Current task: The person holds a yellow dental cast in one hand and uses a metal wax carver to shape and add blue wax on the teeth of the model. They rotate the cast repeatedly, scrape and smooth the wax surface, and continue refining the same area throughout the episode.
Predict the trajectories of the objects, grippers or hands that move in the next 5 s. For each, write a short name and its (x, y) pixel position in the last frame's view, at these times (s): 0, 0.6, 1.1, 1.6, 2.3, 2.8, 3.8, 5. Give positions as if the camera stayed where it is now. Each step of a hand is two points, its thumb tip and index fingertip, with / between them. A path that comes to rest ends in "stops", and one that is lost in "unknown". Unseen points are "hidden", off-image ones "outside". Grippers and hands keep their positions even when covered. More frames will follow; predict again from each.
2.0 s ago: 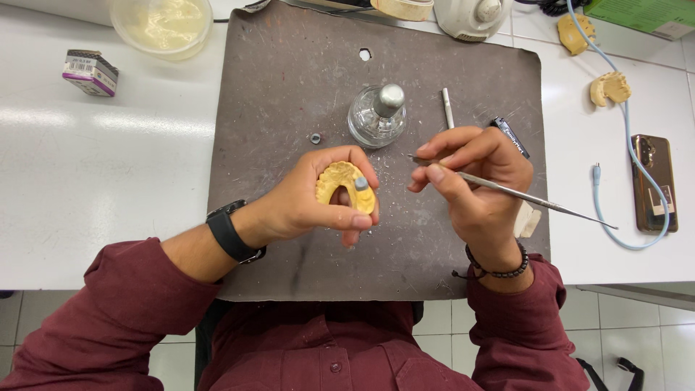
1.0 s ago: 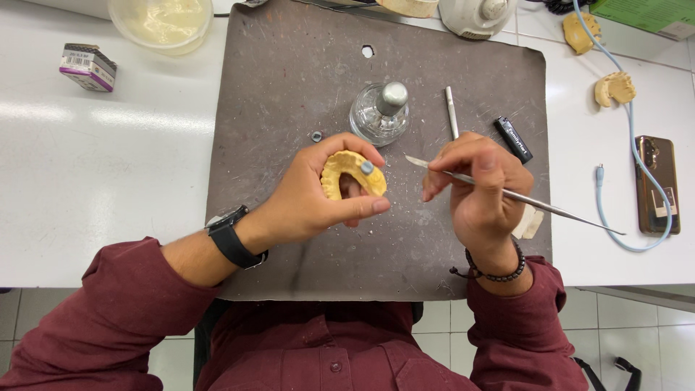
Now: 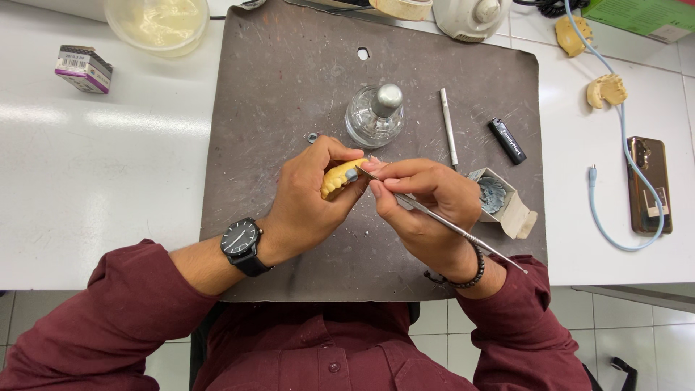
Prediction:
metal wax carver: (442, 220) (434, 224) (436, 223) (433, 226) stops
right hand: (375, 185)/(391, 182) (368, 188)/(388, 189) (368, 189)/(386, 190) (365, 191)/(381, 192) (361, 194)/(378, 192) (364, 191)/(382, 192) stops

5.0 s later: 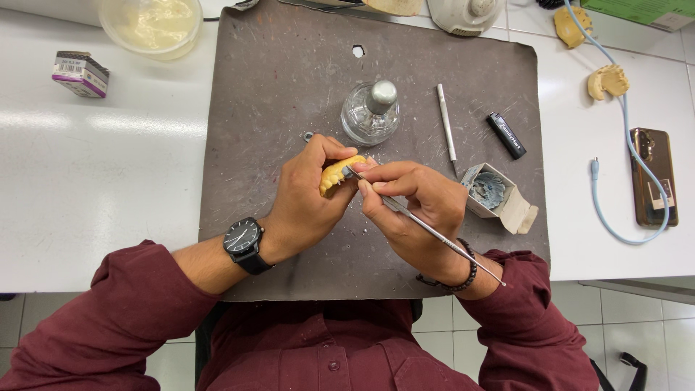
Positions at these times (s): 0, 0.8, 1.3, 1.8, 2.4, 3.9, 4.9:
metal wax carver: (427, 226) (428, 226) (429, 226) (433, 226) (438, 228) (449, 212) (429, 230)
left hand: (361, 176)/(347, 153) (362, 178)/(346, 154) (361, 179)/(346, 155) (362, 175)/(347, 151) (369, 180)/(350, 159) (372, 184)/(378, 166) (364, 177)/(359, 160)
right hand: (361, 187)/(381, 188) (364, 187)/(384, 190) (363, 189)/(382, 190) (366, 193)/(383, 193) (372, 188)/(391, 191) (383, 185)/(395, 177) (364, 191)/(385, 197)

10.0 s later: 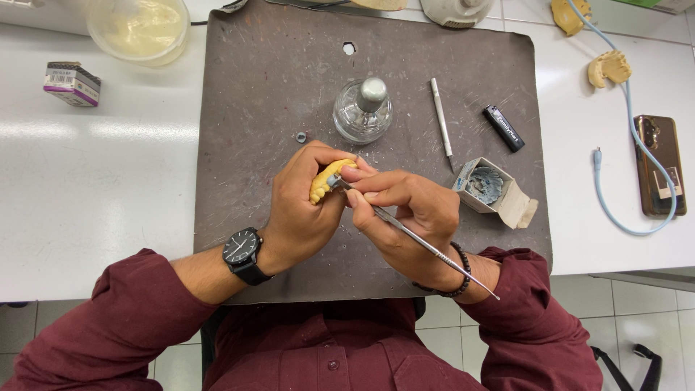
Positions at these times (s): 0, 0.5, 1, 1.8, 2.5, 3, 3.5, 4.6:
metal wax carver: (418, 239) (420, 239) (426, 237) (435, 232) (434, 228) (437, 231) (436, 234) (443, 230)
right hand: (353, 196)/(367, 198) (354, 198)/(369, 199) (359, 197)/(375, 202) (363, 193)/(381, 201) (363, 193)/(380, 201) (363, 191)/(381, 200) (364, 195)/(380, 202) (363, 195)/(384, 207)

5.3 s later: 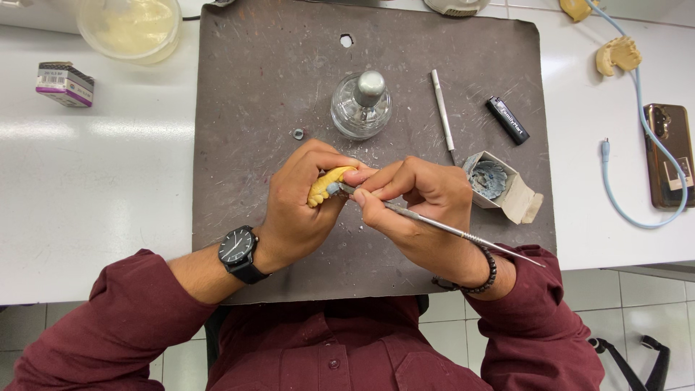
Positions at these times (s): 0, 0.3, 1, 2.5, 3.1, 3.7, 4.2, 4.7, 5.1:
yellow dental cast with blue wax: (328, 184) (328, 183) (327, 183) (327, 180) (333, 175) (335, 172) (328, 170) (332, 170) (327, 177)
metal wax carver: (441, 225) (440, 234) (433, 231) (444, 219) (455, 191) (484, 189) (441, 209) (430, 215) (428, 228)
left hand: (354, 183)/(352, 166) (352, 183)/(349, 165) (350, 179)/(349, 164) (355, 184)/(351, 171) (361, 185)/(360, 176) (365, 182)/(363, 171) (355, 169)/(344, 147) (354, 171)/(346, 151) (356, 177)/(346, 155)
right hand: (360, 195)/(383, 202) (359, 196)/(379, 205) (356, 194)/(376, 201) (369, 188)/(388, 191) (386, 160)/(393, 146) (442, 141)/(403, 160) (371, 183)/(382, 171) (362, 187)/(374, 176) (357, 189)/(376, 192)

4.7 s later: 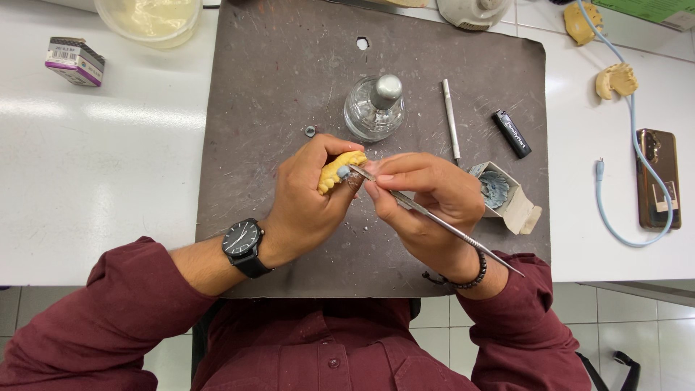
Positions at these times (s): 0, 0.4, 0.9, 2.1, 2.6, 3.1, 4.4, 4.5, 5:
yellow dental cast with blue wax: (340, 169) (335, 176) (332, 177) (331, 178) (330, 179) (330, 180) stops
metal wax carver: (437, 219) (433, 233) (429, 231) (424, 234) (423, 239) (421, 240) (426, 246) (425, 243) (431, 244)
left hand: (361, 172)/(355, 152) (363, 178)/(355, 155) (363, 178)/(353, 157) (363, 180)/(351, 160) (358, 182)/(350, 161) (360, 182)/(350, 163) (357, 185)/(351, 164) (358, 183)/(350, 163) (362, 187)/(352, 166)
right hand: (370, 188)/(384, 178) (365, 189)/(384, 194) (363, 192)/(381, 195) (358, 196)/(371, 195) (357, 193)/(373, 195) (354, 196)/(369, 197) (360, 197)/(376, 200) (357, 199)/(372, 199) (362, 198)/(378, 201)

